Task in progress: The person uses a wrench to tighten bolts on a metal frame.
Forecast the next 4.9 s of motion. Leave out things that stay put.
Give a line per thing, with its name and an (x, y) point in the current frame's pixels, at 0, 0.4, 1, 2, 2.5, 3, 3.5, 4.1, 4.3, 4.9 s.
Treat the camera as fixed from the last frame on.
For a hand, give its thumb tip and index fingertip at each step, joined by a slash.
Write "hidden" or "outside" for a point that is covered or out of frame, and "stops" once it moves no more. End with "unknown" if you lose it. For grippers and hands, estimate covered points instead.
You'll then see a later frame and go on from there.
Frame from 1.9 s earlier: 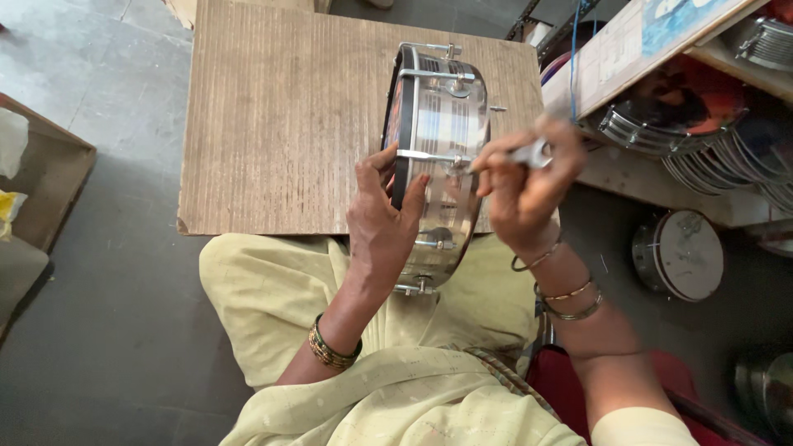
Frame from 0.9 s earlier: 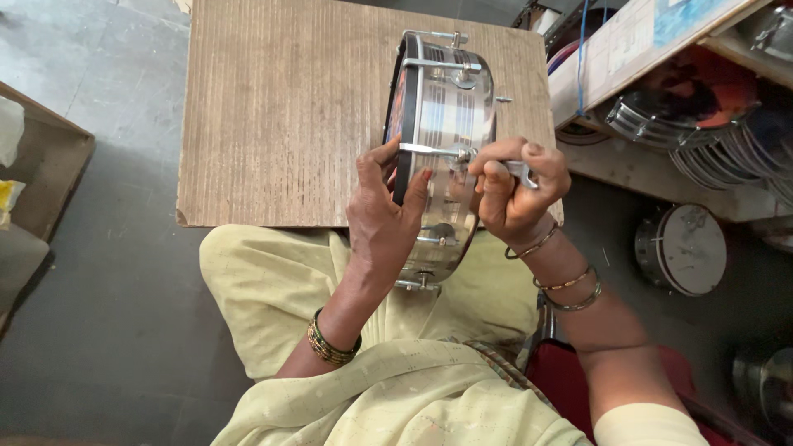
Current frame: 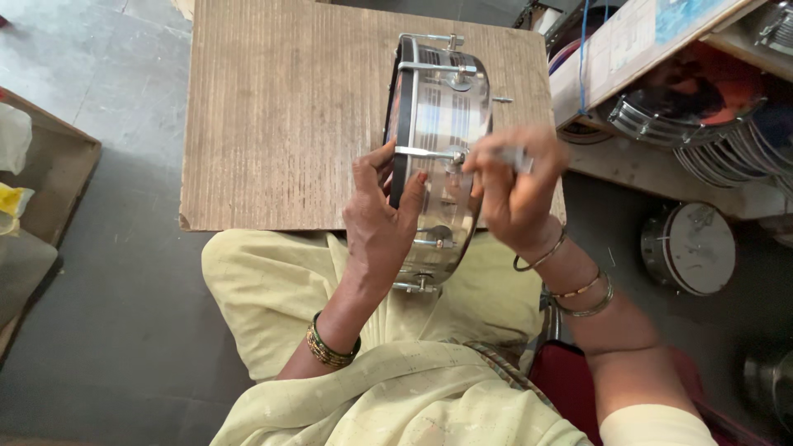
small steel wrench: (498, 156) (500, 110) (477, 97) (519, 124) (510, 139) (505, 148) (507, 145) (497, 143) (499, 142) (485, 110)
right hand: (486, 144)/(511, 112) (499, 81)/(511, 43) (473, 72)/(473, 44) (522, 91)/(523, 70) (514, 111)/(539, 86) (491, 152)/(486, 152) (513, 139)/(547, 98) (502, 131)/(505, 122) (501, 134)/(505, 117) (483, 79)/(486, 66)

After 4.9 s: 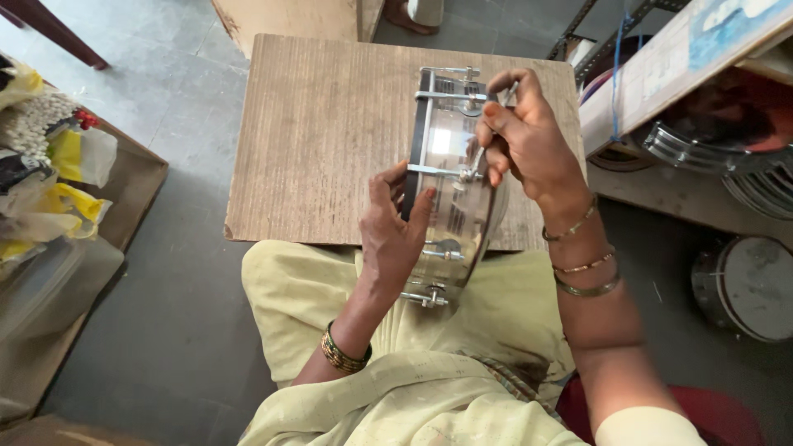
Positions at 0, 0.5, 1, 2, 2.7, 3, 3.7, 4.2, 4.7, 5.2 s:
steel drum with black rim: (454, 188) (450, 185) (449, 190) (445, 190) (447, 176) (444, 185) (448, 175) (447, 189) (440, 200) (447, 202)
small steel wrench: (493, 130) (503, 176) (492, 132) (510, 131) (499, 126) (513, 133) (508, 131) (489, 128) (475, 171) (541, 196)
left hand: (429, 192)/(403, 166) (428, 192)/(403, 165) (427, 192)/(401, 166) (428, 191)/(400, 155) (430, 187)/(407, 152) (422, 188)/(402, 154) (431, 191)/(408, 152) (421, 191)/(402, 157) (437, 144)/(386, 94) (417, 156)/(384, 123)
right hand: (491, 103)/(493, 91) (485, 177)/(486, 171) (495, 100)/(498, 77) (510, 102)/(513, 78) (489, 110)/(491, 89) (508, 111)/(514, 90) (501, 108)/(508, 87) (482, 105)/(477, 78) (472, 159)/(473, 124) (543, 179)/(552, 166)

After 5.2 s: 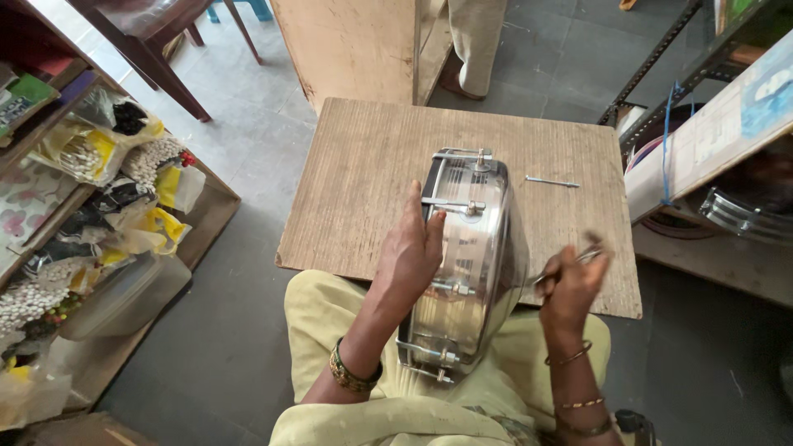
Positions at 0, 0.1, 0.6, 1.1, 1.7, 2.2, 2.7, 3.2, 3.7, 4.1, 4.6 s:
steel drum with black rim: (463, 263) (465, 266) (429, 252) (430, 251) (465, 260) (470, 226) (458, 226) (465, 222) (470, 222) stops
small steel wrench: (565, 266) (530, 296) (484, 341) hidden hidden hidden (512, 318) (586, 236) (531, 214) (529, 189) (537, 206)
left hand: (438, 217)/(411, 184) (436, 219)/(409, 183) (369, 203)/(356, 182) (369, 220)/(351, 198) (425, 224)/(402, 193) (440, 220)/(408, 170) (445, 220)/(417, 171) (448, 221)/(421, 178) (452, 225)/(424, 180) stops
right hand: (568, 249)/(579, 237) (540, 273)/(547, 261) (481, 316)/(483, 321) (505, 295)/(493, 294) (483, 325)/(472, 326) (485, 291)/(479, 291) (513, 290)/(507, 288) (594, 218)/(604, 201) (531, 207)/(543, 196) (528, 172)/(535, 158) (530, 197)/(543, 179)

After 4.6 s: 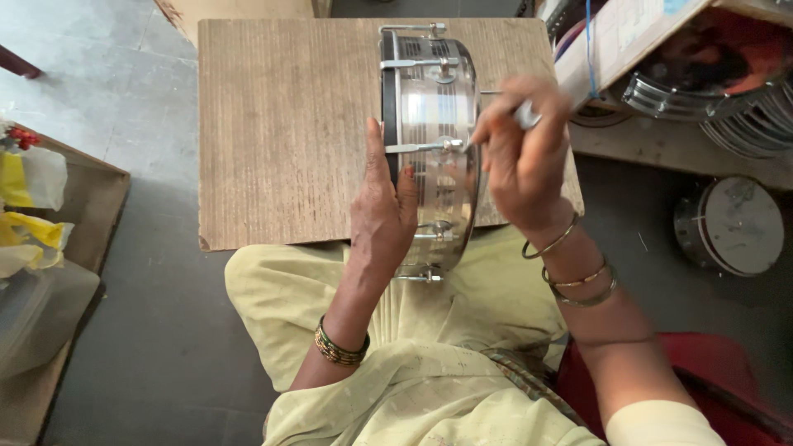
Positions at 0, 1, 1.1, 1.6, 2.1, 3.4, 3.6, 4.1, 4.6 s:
small steel wrench: (506, 124) (476, 154) (478, 154) (478, 106) (482, 124) (463, 92) (465, 87) (467, 131) (496, 72)
left hand: (407, 167)/(362, 120) (408, 174)/(372, 142) (409, 176)/(373, 143) (410, 175)/(379, 145) (407, 167)/(374, 137) (407, 171)/(375, 141) (405, 169)/(374, 137) (407, 172)/(374, 140) (403, 165)/(372, 132)
right hand: (496, 114)/(508, 89) (466, 150)/(475, 137) (461, 160)/(469, 155) (469, 86)/(473, 61) (478, 108)/(486, 86) (453, 69)/(447, 39) (455, 49)/(447, 19) (459, 117)/(465, 89) (486, 45)/(484, 13)

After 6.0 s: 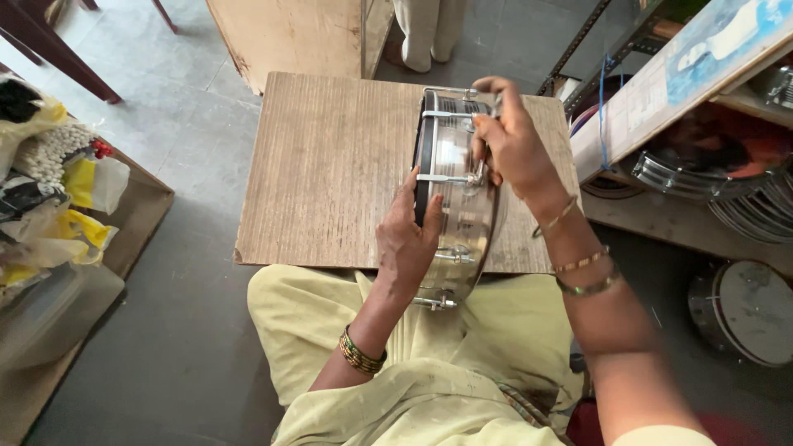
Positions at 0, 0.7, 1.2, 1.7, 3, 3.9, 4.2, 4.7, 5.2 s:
small steel wrench: (488, 139) (502, 164) (524, 140) (497, 144) (490, 142) (465, 155) (473, 155) hidden hidden
left hand: (437, 197)/(416, 166) (440, 204)/(418, 170) (436, 205)/(415, 171) (439, 203)/(416, 170) (434, 202)/(415, 169) (421, 194)/(404, 168) (425, 196)/(409, 171) (424, 201)/(408, 174) (419, 201)/(403, 178)
right hand: (478, 119)/(476, 92) (493, 149)/(498, 122) (513, 121)/(514, 90) (489, 129)/(489, 100) (484, 112)/(481, 87) (453, 145)/(473, 109) (456, 141)/(491, 102) (450, 112)/(467, 78) (447, 113)/(457, 83)

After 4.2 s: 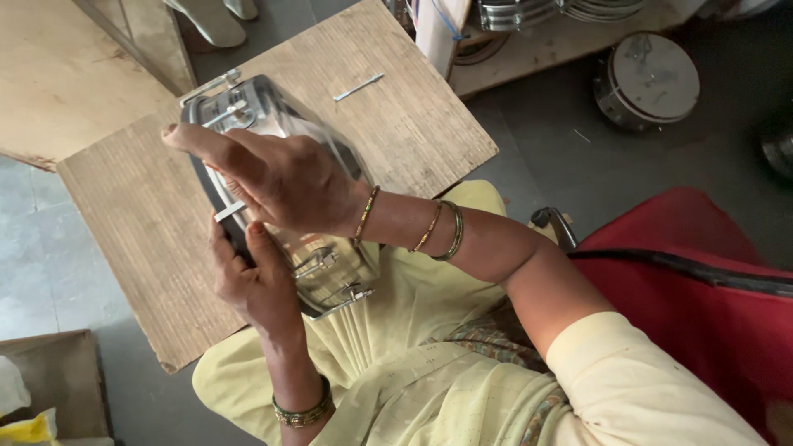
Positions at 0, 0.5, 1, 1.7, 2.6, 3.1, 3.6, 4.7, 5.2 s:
steel drum with black rim: (287, 204) (283, 210) (283, 211) (319, 220) (335, 212) (326, 208) (315, 204) (320, 203) (316, 210)
small steel wrench: (235, 180) hidden hidden (311, 216) (336, 176) (351, 154) hidden hidden (374, 201)
left hand: (253, 226)/(223, 210) (257, 231)/(223, 215) (253, 234)/(223, 220) (290, 242)/(234, 209) (314, 216)/(264, 173) (287, 187)/(240, 147) (287, 180)/(225, 149) (293, 180)/(227, 151) (306, 193)/(238, 162)
right hand: (217, 170)/(186, 126) (215, 125)/(198, 81) (216, 126)/(199, 90) (302, 205)/(290, 166) (322, 166)/(323, 133) (346, 153)/(335, 137) (363, 231)/(368, 225) (374, 227)/(373, 225) (359, 196)/(354, 179)

